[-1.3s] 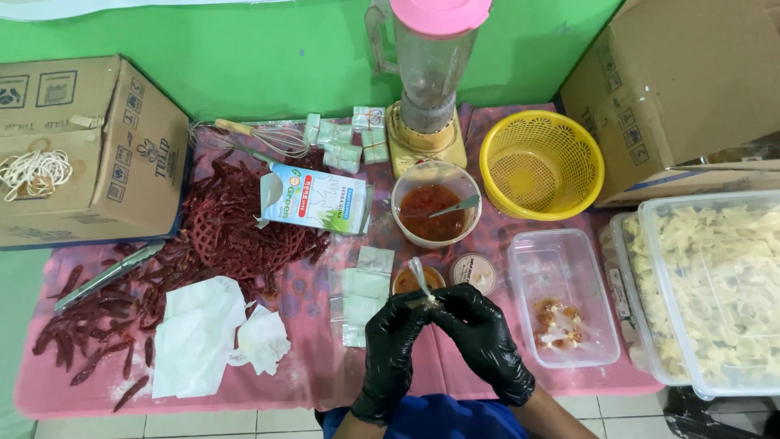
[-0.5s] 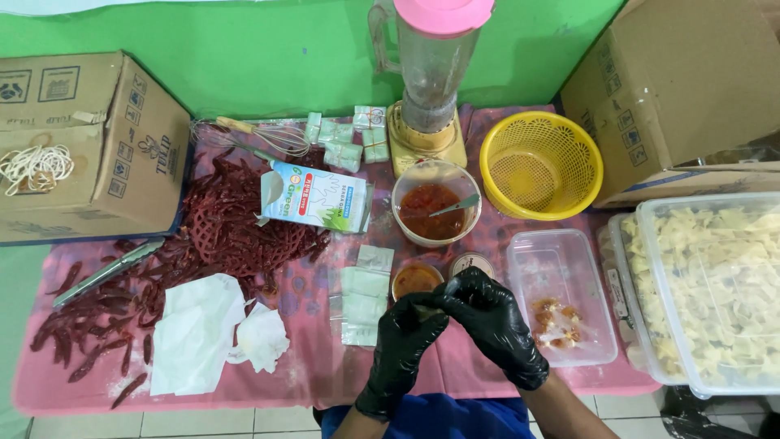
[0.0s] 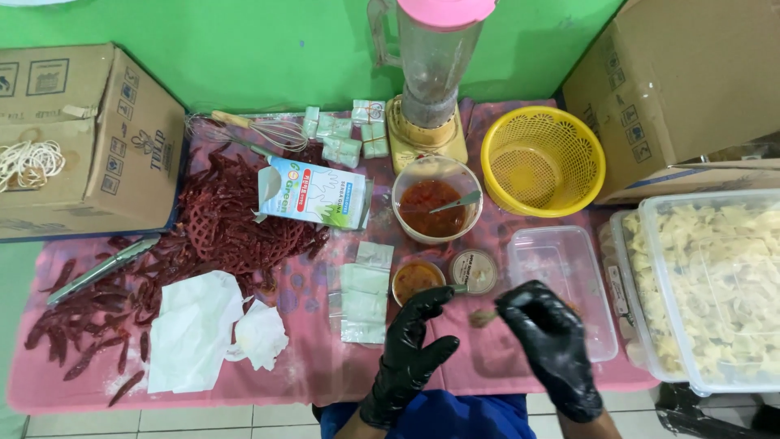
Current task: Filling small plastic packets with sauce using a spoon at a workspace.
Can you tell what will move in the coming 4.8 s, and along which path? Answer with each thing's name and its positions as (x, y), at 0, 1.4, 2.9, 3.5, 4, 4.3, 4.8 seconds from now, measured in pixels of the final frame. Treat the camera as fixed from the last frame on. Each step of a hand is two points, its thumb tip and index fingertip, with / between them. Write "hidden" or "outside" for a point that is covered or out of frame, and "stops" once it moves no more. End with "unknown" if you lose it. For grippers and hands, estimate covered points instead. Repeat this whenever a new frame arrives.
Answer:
small clear plastic packet: hidden (340, 258) (445, 303) (466, 283) (437, 318) (431, 319) (434, 306)
left hand: (455, 337)/(445, 292) (352, 274)/(336, 264) (364, 302)/(369, 287) (357, 284)/(338, 267) (437, 300)/(430, 305) (429, 302)/(424, 301) (422, 306)/(427, 305)
right hand: (503, 307)/(500, 312) (464, 333)/(456, 322) (465, 308)/(455, 289) (474, 305)/(458, 304) (444, 325)/(431, 319) (444, 325)/(433, 319) (445, 312)/(437, 295)

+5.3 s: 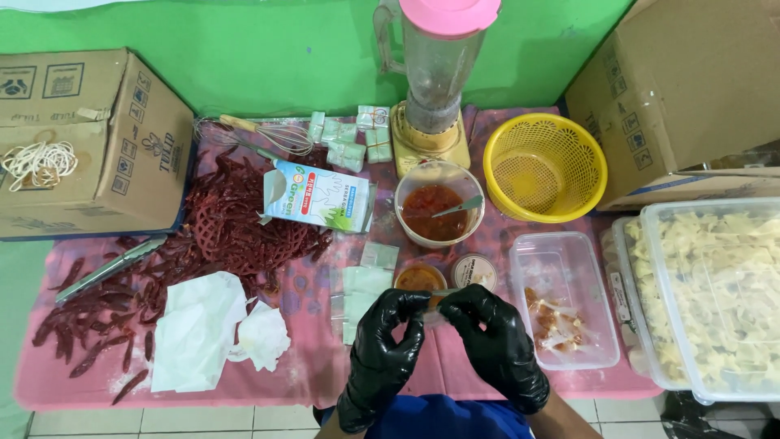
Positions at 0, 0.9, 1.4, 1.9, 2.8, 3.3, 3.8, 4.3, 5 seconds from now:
small clear plastic packet: (434, 306) (431, 290) (428, 288) (428, 300) (427, 295) (433, 303) (434, 303) (427, 306) (417, 301)
left hand: (419, 315)/(424, 291) (415, 303)/(409, 299) (415, 303)/(409, 302) (415, 306)/(418, 308) (416, 307)/(415, 307) (412, 307)/(415, 291) (436, 318)/(422, 295) (424, 318)/(424, 307) (410, 310)/(405, 298)
right hand: (451, 307)/(445, 306) (439, 318)/(446, 300) (438, 315)/(435, 303) (424, 332)/(439, 298) (445, 303)/(445, 298) (462, 309)/(442, 301) (467, 314)/(447, 307) (439, 311)/(439, 293) (437, 314)/(439, 307)

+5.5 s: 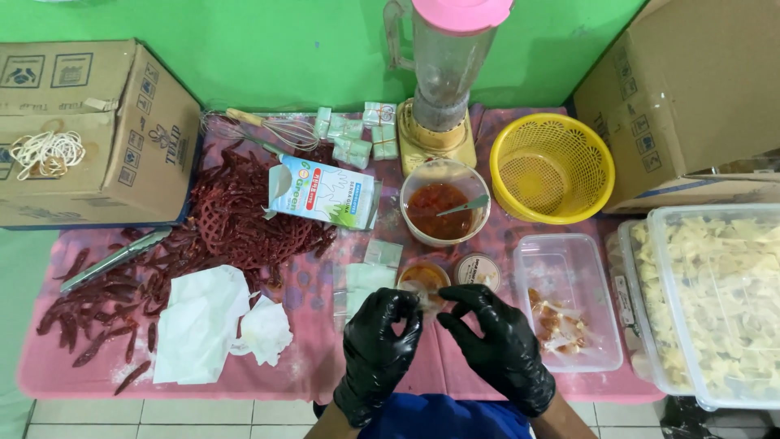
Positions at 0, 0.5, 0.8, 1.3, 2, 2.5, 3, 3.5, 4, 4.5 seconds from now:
small clear plastic packet: (424, 301) (421, 301) (416, 307) (423, 304) (436, 303) (419, 317) (419, 317) (416, 314) (412, 313) (409, 316)
left hand: (415, 304)/(413, 307) (404, 302)/(409, 307) (397, 302)/(401, 305) (414, 296)/(410, 305) (447, 337)/(411, 264) (430, 322)/(422, 298) (438, 327)/(431, 301) (429, 319)/(411, 295) (417, 307)/(413, 301) (426, 309)/(419, 299)
right hand: (443, 315)/(443, 292) (446, 325)/(431, 315) (443, 327)/(426, 315) (446, 331)/(428, 314) (447, 328)/(439, 310) (435, 340)/(426, 317) (441, 339)/(424, 319) (427, 341)/(433, 304) (421, 336)/(427, 309) (415, 341)/(422, 305)

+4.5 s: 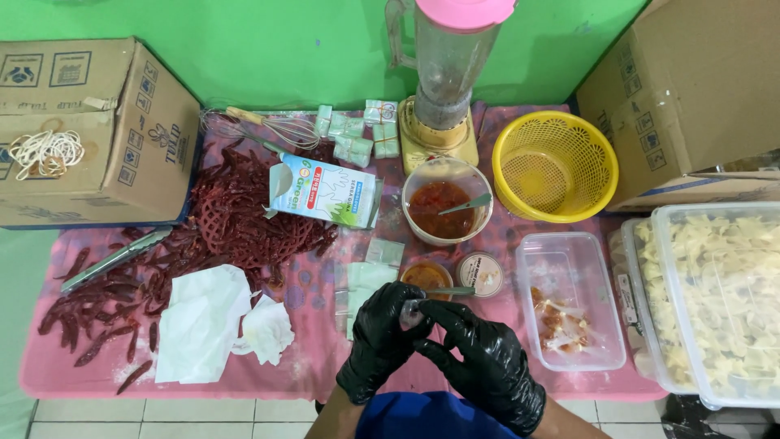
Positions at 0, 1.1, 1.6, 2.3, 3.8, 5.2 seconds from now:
small clear plastic packet: (412, 316) (417, 314) (411, 322) (396, 309) (380, 294) (397, 297)
metal spoon: (447, 290) (447, 290) (447, 290) (447, 290) (448, 291) (429, 313)
left hand: (428, 309)/(422, 299) (427, 316)/(423, 299) (428, 322)/(424, 317) (416, 305)/(407, 286) (397, 287)/(378, 273) (408, 287)/(398, 278)
right hand: (418, 341)/(425, 306) (421, 358)/(421, 328) (415, 360)/(419, 322) (484, 299)/(493, 278) (502, 284)/(483, 282) (468, 323)/(449, 315)

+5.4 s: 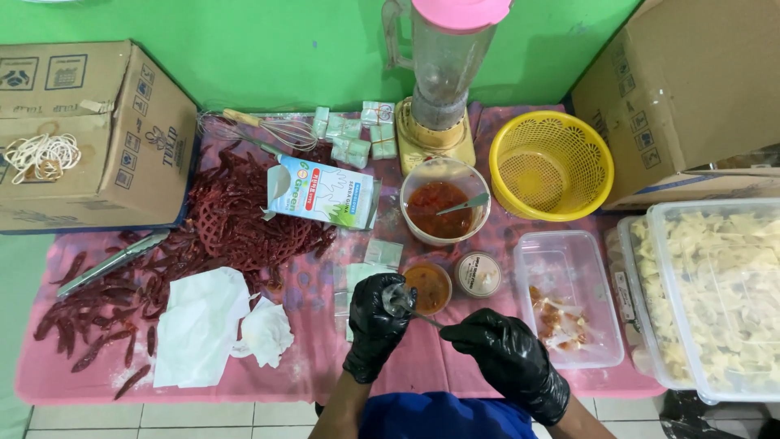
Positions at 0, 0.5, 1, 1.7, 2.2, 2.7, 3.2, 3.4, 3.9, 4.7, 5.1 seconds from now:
small clear plastic packet: (396, 299) (383, 293) (383, 297) (378, 297) (395, 296) (395, 296) (374, 286) (363, 278) (371, 277) (369, 276) (362, 277)
metal spoon: (427, 318) (448, 297) (436, 289) (454, 287) (468, 286) (429, 311) (461, 290) (448, 293) stops
left hand: (409, 287)/(398, 279) (392, 282)/(388, 277) (397, 286)/(387, 279) (395, 286)/(384, 279) (404, 286)/(396, 275) (399, 285)/(395, 279) (393, 278)/(384, 269) (388, 275)/(380, 265) (381, 268)/(388, 254) (381, 264)/(392, 253) (389, 275)/(382, 263)
right hand: (456, 337)/(442, 329) (513, 310)/(495, 324) (467, 290)/(453, 281) (506, 276)/(495, 275) (534, 276)/(510, 275) (471, 320)/(459, 324) (517, 296)/(498, 291) (488, 296)/(474, 287) (458, 294)/(449, 284) (470, 293)/(459, 282) (480, 286)/(466, 279)

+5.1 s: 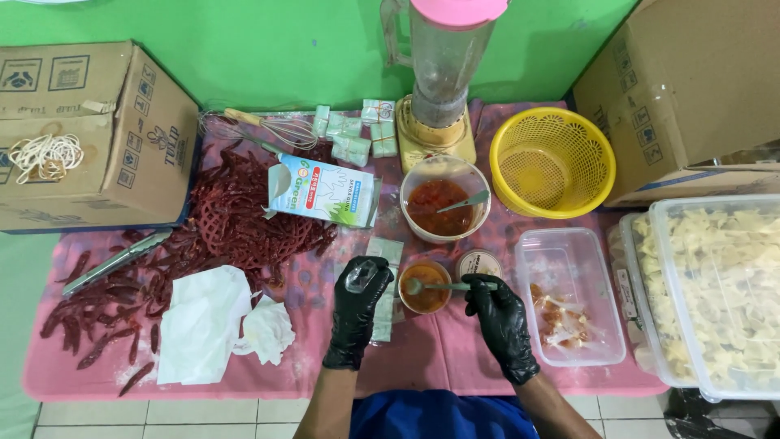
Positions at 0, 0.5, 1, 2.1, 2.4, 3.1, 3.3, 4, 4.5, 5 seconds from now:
small clear plastic packet: (362, 276) (391, 295) (419, 295) (446, 289) (442, 284) (443, 287) (442, 282) (443, 282) (441, 309) (447, 303)
left hand: (389, 273)/(382, 261) (415, 290)/(398, 250) (429, 305)/(422, 280) (436, 300)/(432, 301) (433, 300)/(429, 305) (418, 302)/(422, 298) (410, 299)/(413, 282) (433, 307)/(422, 286) (435, 315)/(443, 317) (448, 310)/(443, 281)
right hand: (480, 284)/(466, 277) (455, 302)/(475, 265) (433, 293)/(430, 280) (443, 307)/(444, 263) (485, 251)/(477, 237) (454, 279)/(450, 269) (458, 272)/(456, 261) (439, 285)/(438, 274) (454, 311)/(437, 296) (455, 292)/(440, 282)

